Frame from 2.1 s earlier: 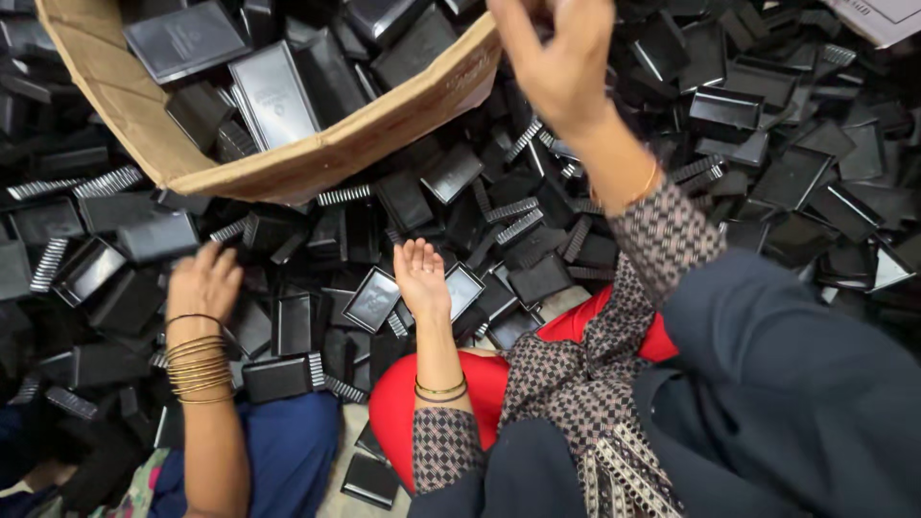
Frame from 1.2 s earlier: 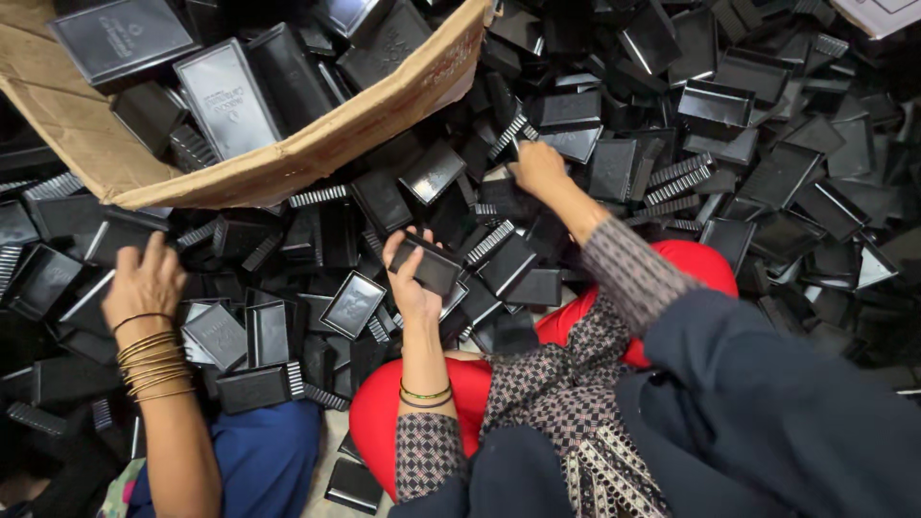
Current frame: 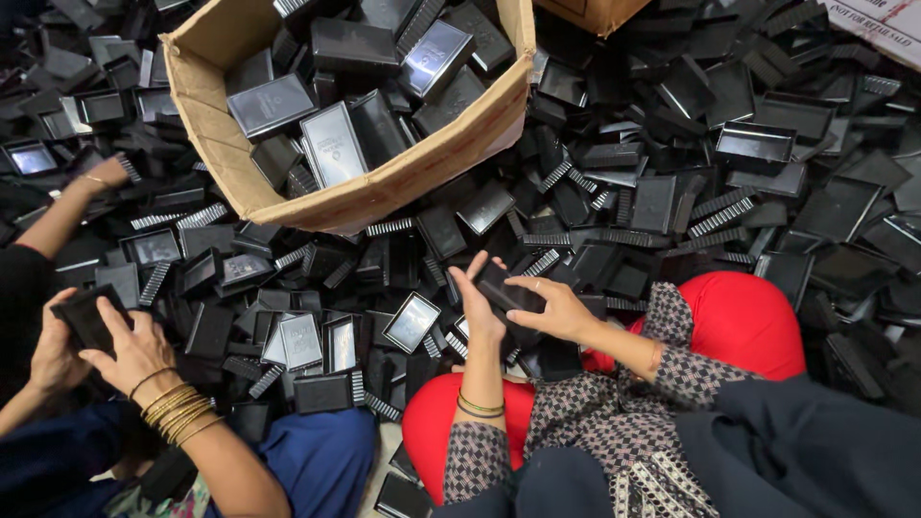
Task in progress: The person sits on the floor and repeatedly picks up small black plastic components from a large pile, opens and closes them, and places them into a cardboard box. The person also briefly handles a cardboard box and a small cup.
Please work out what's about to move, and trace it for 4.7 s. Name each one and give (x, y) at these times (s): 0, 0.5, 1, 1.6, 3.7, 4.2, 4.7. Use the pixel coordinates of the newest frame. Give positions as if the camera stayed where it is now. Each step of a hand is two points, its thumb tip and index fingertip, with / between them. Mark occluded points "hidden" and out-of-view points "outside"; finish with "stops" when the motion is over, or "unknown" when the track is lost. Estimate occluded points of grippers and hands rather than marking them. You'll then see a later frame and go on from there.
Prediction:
black plastic case: hidden hidden hidden hidden hidden (516, 222) (500, 278)
left hand: (453, 267)/(486, 248) (490, 269)/(474, 240) (428, 260)/(445, 252) (494, 249)/(469, 233) (428, 266)/(447, 259) (487, 255)/(479, 253) (467, 256)/(477, 233)
right hand: (517, 314)/(514, 279) (508, 291)/(502, 271) (503, 118)/(511, 111) (521, 258)/(519, 248) unknown

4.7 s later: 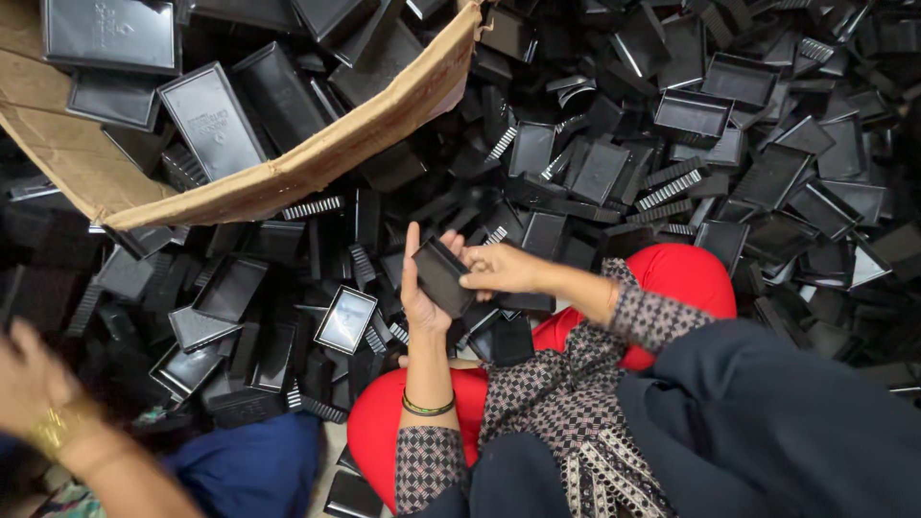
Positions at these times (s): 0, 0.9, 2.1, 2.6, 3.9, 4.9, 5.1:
left hand: (404, 257)/(414, 224) (429, 260)/(439, 234) (378, 263)/(389, 250) (476, 270)/(452, 254) (398, 257)/(430, 234) (373, 263)/(392, 234) (396, 257)/(408, 235)
right hand: (464, 263)/(465, 260) (472, 297)/(467, 268) unknown

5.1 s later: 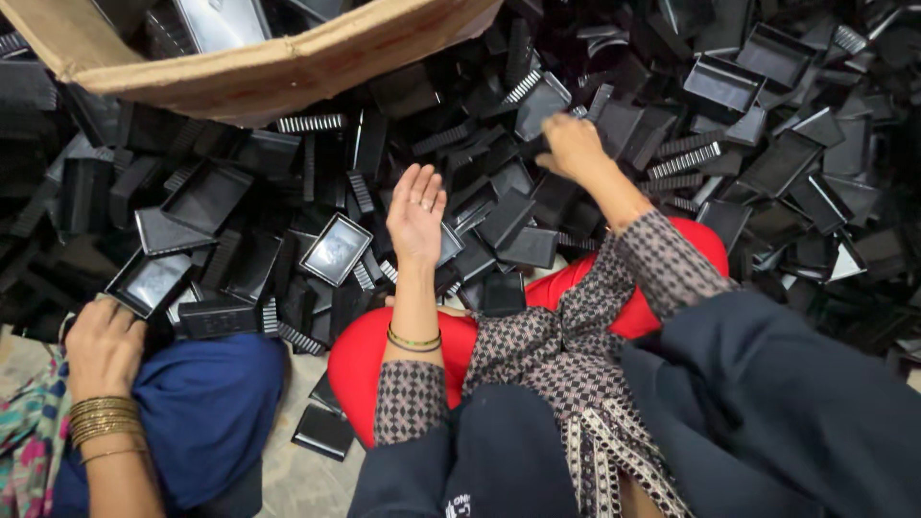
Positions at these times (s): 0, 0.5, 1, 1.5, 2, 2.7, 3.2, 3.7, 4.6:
black plastic case: (535, 147) (445, 206) (473, 227) (448, 208) (446, 215) outside stops
black plastic case: hidden hidden hidden hidden hidden hidden (535, 263) (515, 316) (608, 220)
left hand: (404, 181)/(417, 160) (464, 192)/(422, 157) (432, 176)/(479, 181) (383, 188)/(420, 161) (442, 204)/(427, 156) (522, 212)/(524, 210) (509, 222)/(517, 199) (457, 271)/(497, 256) (652, 226)/(587, 212)
right hand: (535, 143)/(540, 120) (466, 168)/(455, 161) (511, 179)/(511, 165) (464, 234)/(464, 198) (463, 232)/(461, 194) (545, 88)/(560, 61) (519, 169)/(513, 160) (572, 242)/(559, 216) (618, 244)/(625, 208)

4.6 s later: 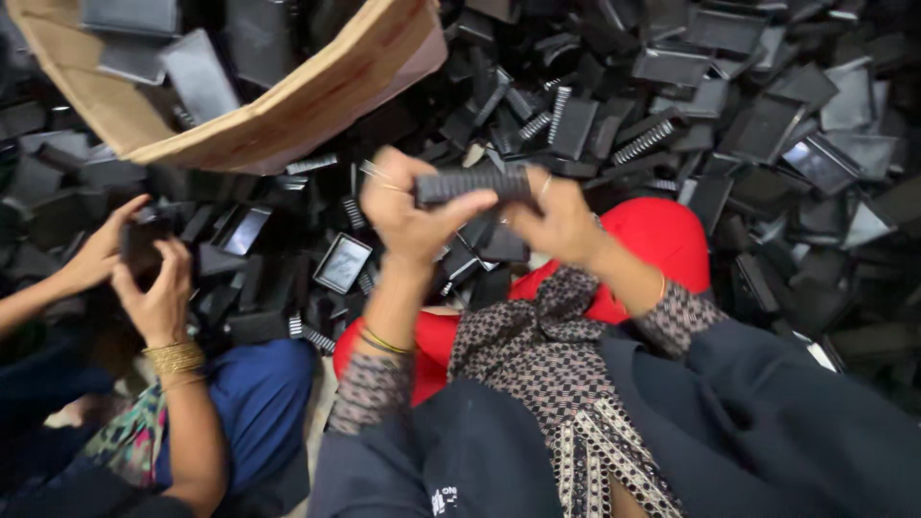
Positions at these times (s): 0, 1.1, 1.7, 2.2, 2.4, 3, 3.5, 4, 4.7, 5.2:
black plastic case: (472, 186) (434, 237) (405, 285) (416, 243) (415, 258) (440, 292) (505, 355) (459, 306) (455, 296) (428, 304)
left hand: (479, 180)/(427, 177) (402, 208)/(400, 195) (381, 259)/(382, 247) (392, 217)/(390, 205) (391, 231)/(391, 220) (424, 268)/(414, 257) (453, 316)/(500, 304) (410, 304)/(443, 272) (401, 277)/(428, 256) (424, 295)/(397, 261)
right hand: (509, 208)/(509, 177) (532, 108)/(556, 70) (592, 72)/(611, 51) (524, 35)/(520, 27) (515, 59)/(522, 57) (478, 203)/(464, 176) (526, 324)/(501, 313) (489, 331)/(482, 294) (470, 310)/(459, 274) (452, 310)/(437, 276)

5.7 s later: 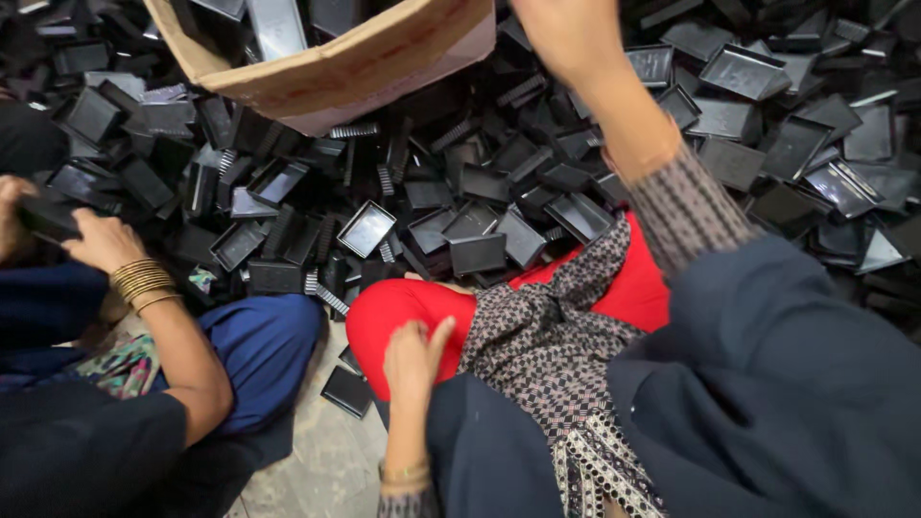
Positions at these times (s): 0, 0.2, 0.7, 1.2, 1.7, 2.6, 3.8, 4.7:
black plastic case: hidden hidden hidden hidden (573, 210) (485, 290) (461, 261) (478, 257)
left hand: (455, 322)/(424, 329) (499, 361)/(474, 351) (410, 268)/(411, 255) (391, 353)/(361, 335) (510, 339)/(510, 320) (471, 252)/(479, 253) (409, 235)/(443, 216) (426, 232)/(464, 224)
right hand: (524, 50)/(537, 38) (587, 216)/(599, 188) (579, 312)/(597, 300) (718, 284)/(727, 265) (570, 234)/(581, 216) (529, 214)/(528, 202) (479, 306)/(470, 251) (486, 290)/(480, 250)

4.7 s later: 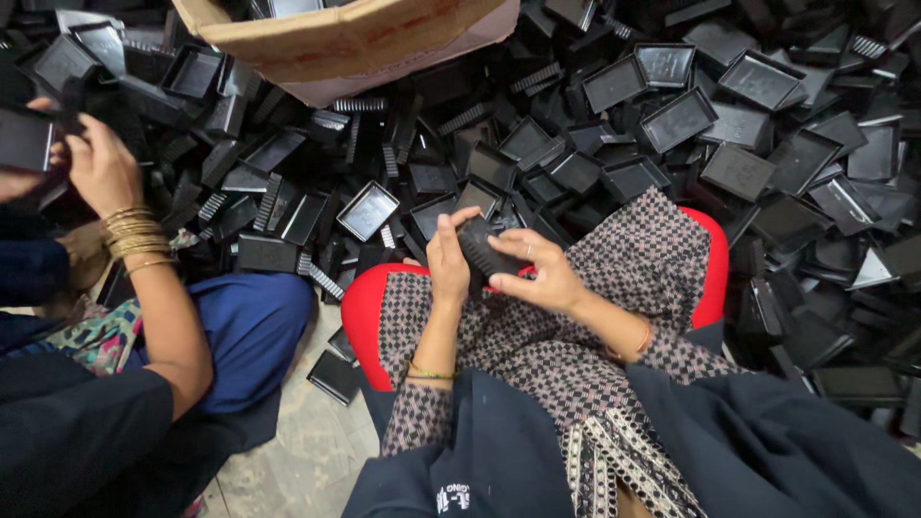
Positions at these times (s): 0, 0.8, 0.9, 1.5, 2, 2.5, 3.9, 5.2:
black plastic case: (489, 250) (487, 258) (484, 257) (467, 255) (474, 250) hidden hidden hidden
black plastic case: hidden hidden hidden hidden hidden (474, 243) (486, 220) hidden
left hand: (438, 221)/(476, 216) (440, 215)/(481, 217) (442, 217)/(481, 218) (408, 224)/(453, 219) (429, 206)/(446, 232) (530, 270)/(510, 256) (454, 204)/(473, 203) (375, 193)/(396, 185)
right hand: (495, 285)/(492, 244) (490, 286)/(491, 247) (492, 288)/(492, 249) (487, 294)/(489, 246) (490, 272)/(491, 238) (496, 50)/(501, 53) (493, 255)/(503, 204) (472, 80)/(477, 73)

